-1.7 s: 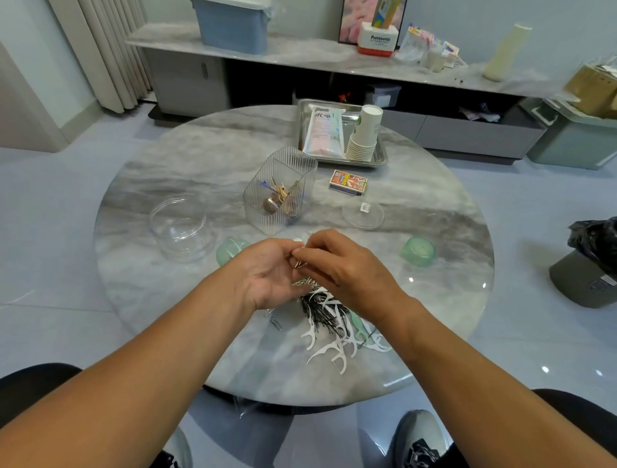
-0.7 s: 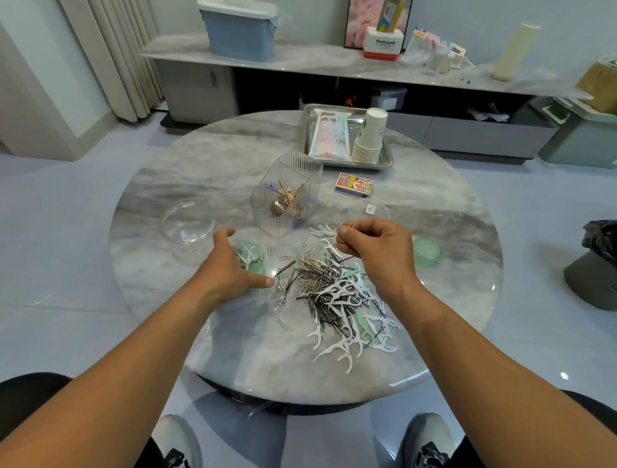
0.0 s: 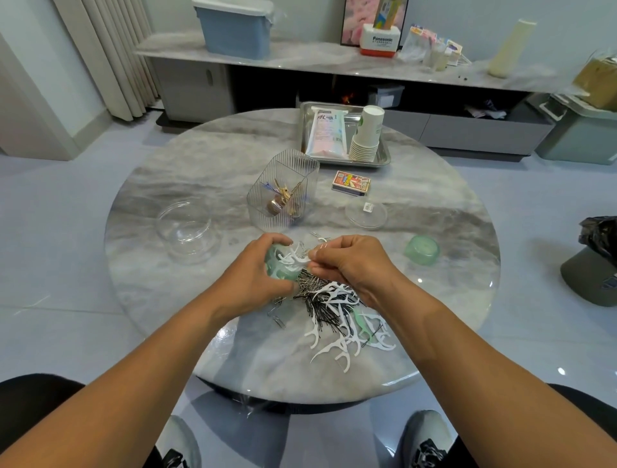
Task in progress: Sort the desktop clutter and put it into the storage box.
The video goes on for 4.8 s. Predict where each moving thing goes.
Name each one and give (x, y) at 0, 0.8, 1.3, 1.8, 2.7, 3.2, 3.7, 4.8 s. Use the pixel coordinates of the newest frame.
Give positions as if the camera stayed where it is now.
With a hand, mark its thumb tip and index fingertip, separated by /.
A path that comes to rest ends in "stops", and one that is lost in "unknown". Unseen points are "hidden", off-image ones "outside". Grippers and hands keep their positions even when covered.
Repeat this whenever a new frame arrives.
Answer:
small green translucent jar: (281, 263) (278, 254) (249, 260) (245, 266) stops
small bunch of white floss picks: (294, 257) (282, 252) (251, 258) (246, 263) stops
large bunch of white floss picks: hidden hidden hidden hidden (328, 279) (324, 253) (327, 248) (319, 257)
left hand: (297, 288)/(292, 242) (296, 275)/(279, 229) (278, 271)/(239, 230) (326, 283)/(321, 259) (324, 275)/(322, 275) (324, 254)/(334, 265) (327, 255)/(336, 259) (323, 255)/(328, 271)
right hand: (311, 260)/(318, 258) (328, 239)/(325, 244) (352, 328)/(376, 313) (364, 281)/(362, 273) (346, 281)/(347, 284) (349, 247)/(352, 248) (338, 254)/(339, 255) (346, 236)/(340, 239)

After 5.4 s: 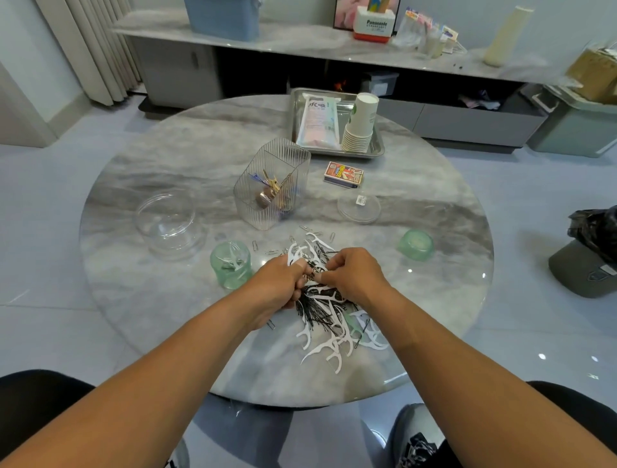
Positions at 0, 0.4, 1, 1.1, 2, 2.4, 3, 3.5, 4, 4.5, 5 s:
large bunch of white floss picks: (296, 255) (293, 252) (302, 251) (303, 248) (310, 249) (309, 245) (308, 251) (305, 254) (283, 250) (280, 259) (280, 261)
left hand: (301, 260)/(308, 271) (311, 272)/(305, 257) (308, 253)/(309, 272) (307, 250)/(315, 270) (314, 250)/(323, 265) (312, 248)/(315, 268) (326, 255)/(322, 272) (331, 267)/(313, 272) (308, 251)/(295, 264) (298, 264)/(298, 257) (292, 269)/(298, 260)
right hand: (314, 278)/(328, 272) (322, 260)/(327, 259) (325, 253)/(332, 248) (330, 251)/(334, 246) (323, 226)/(320, 226) (326, 222)/(319, 230) (311, 238)/(308, 236) (312, 243)/(304, 237) (330, 231)/(325, 222) (310, 255)/(321, 244) (318, 265)/(313, 258)

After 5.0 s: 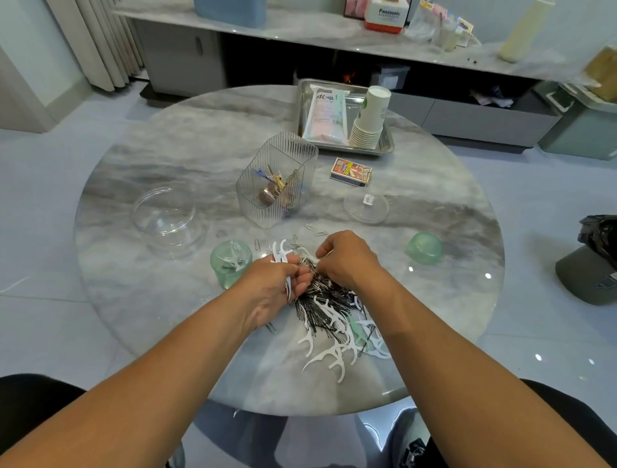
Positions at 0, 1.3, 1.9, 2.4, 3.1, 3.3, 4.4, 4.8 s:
large bunch of white floss picks: (283, 262) (295, 250) (298, 252) (281, 242) (289, 245) (295, 246) (304, 257) (304, 252)
left hand: (296, 271)/(302, 262) (278, 217)/(321, 239) (275, 214)/(324, 237) (294, 238)/(303, 234) (300, 247)/(313, 241) (305, 244)/(319, 240) (330, 258)/(325, 268) (336, 272)/(333, 245)
right hand: (323, 267)/(317, 259) (303, 242)/(300, 259) (314, 237)/(310, 233) (330, 277)/(339, 264) (327, 235)/(331, 225) (331, 218)/(329, 209) (319, 226)/(297, 223) (315, 223)/(301, 212)

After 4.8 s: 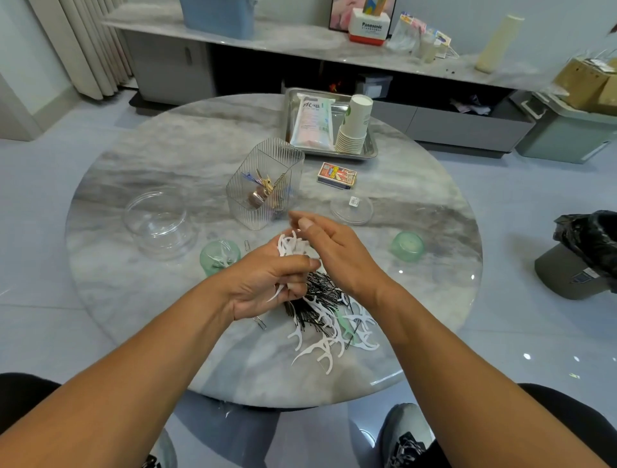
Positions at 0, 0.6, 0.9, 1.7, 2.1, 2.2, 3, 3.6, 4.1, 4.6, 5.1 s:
large bunch of white floss picks: (291, 249) (293, 257) (293, 270) (299, 274) (284, 239) (271, 237) (278, 245) (274, 243) (274, 244) (272, 240) (280, 242)
left hand: (321, 267)/(319, 241) (314, 294)/(316, 240) (311, 301)/(319, 269) (312, 226)/(324, 264) (282, 201)/(305, 212) (276, 196)/(292, 204) (280, 215)/(297, 226) (264, 217)/(307, 226) (271, 222)/(298, 233) (275, 224)/(292, 232) (277, 222)/(305, 228)
right hand: (301, 221)/(288, 212) (284, 244)/(287, 251) (283, 240)/(290, 264) (296, 230)/(303, 256) (313, 212)/(311, 229) (295, 222)/(303, 246) (304, 240)/(305, 246) (298, 246)/(282, 261) (286, 255)/(283, 255) (283, 249)/(276, 252) (297, 235)/(287, 253)

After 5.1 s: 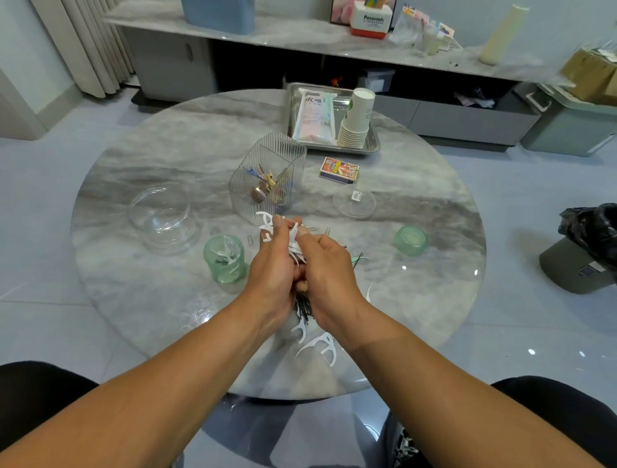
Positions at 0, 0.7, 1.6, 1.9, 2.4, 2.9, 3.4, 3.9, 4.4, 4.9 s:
small green translucent jar: (225, 259) (225, 259) (225, 259) (226, 259) (228, 259) (257, 271) (276, 276) (272, 255) (277, 256) (277, 256)
small bunch of white floss picks: (226, 253) (226, 253) hidden hidden (229, 255) (262, 270) hidden hidden hidden hidden
large bunch of white floss picks: (282, 236) (273, 233) (278, 234) (284, 224) (293, 222) (283, 254) (283, 269) (278, 245) stops
left hand: (280, 216)/(307, 222) (283, 225)/(302, 223) (273, 233)/(288, 229) (267, 217)/(281, 218) (257, 274)/(217, 230) (268, 292)/(274, 247) (284, 300)/(291, 244) (296, 272)/(279, 227) (300, 273)/(285, 229) (301, 274)/(284, 224)
right hand: (299, 229)/(290, 247) (290, 235)/(288, 237) (294, 240)/(295, 239) (298, 236)/(298, 235) (306, 234)/(308, 233) (305, 251)/(310, 247) (291, 272)/(297, 267) (298, 225)/(298, 214) (286, 230)/(294, 234) (291, 226)/(286, 202)

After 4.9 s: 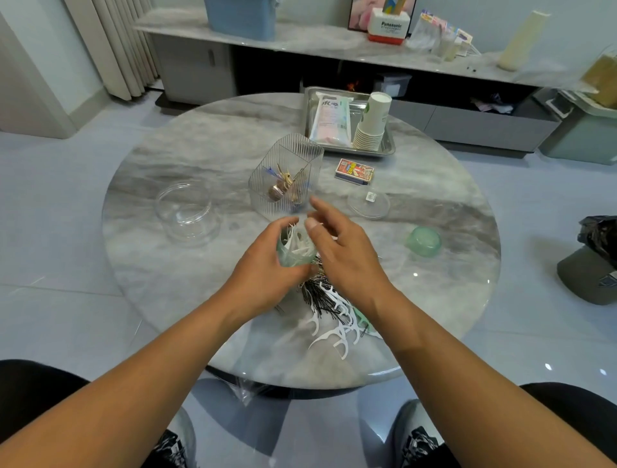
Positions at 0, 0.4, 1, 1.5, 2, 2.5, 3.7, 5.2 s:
small green translucent jar: (296, 248) (243, 241) (235, 260) stops
large bunch of white floss picks: (296, 240) (242, 235) (235, 252) stops
loose bunch of white floss picks: hidden hidden hidden (317, 305) (331, 276) (326, 289) (320, 291) (335, 277)
left hand: (318, 267)/(302, 220) (268, 252)/(240, 216) (308, 283)/(298, 271) (312, 310)/(301, 314) (321, 287)/(325, 279) (322, 288)/(333, 288) (313, 296)/(320, 292) (326, 296)/(332, 278)
right hand: (309, 221)/(305, 198) (348, 279)/(350, 275) (336, 303)/(349, 301) (358, 292)/(369, 301) (340, 283)/(343, 287) (345, 285)/(339, 276) (382, 327)/(399, 318) (333, 281)/(342, 284)

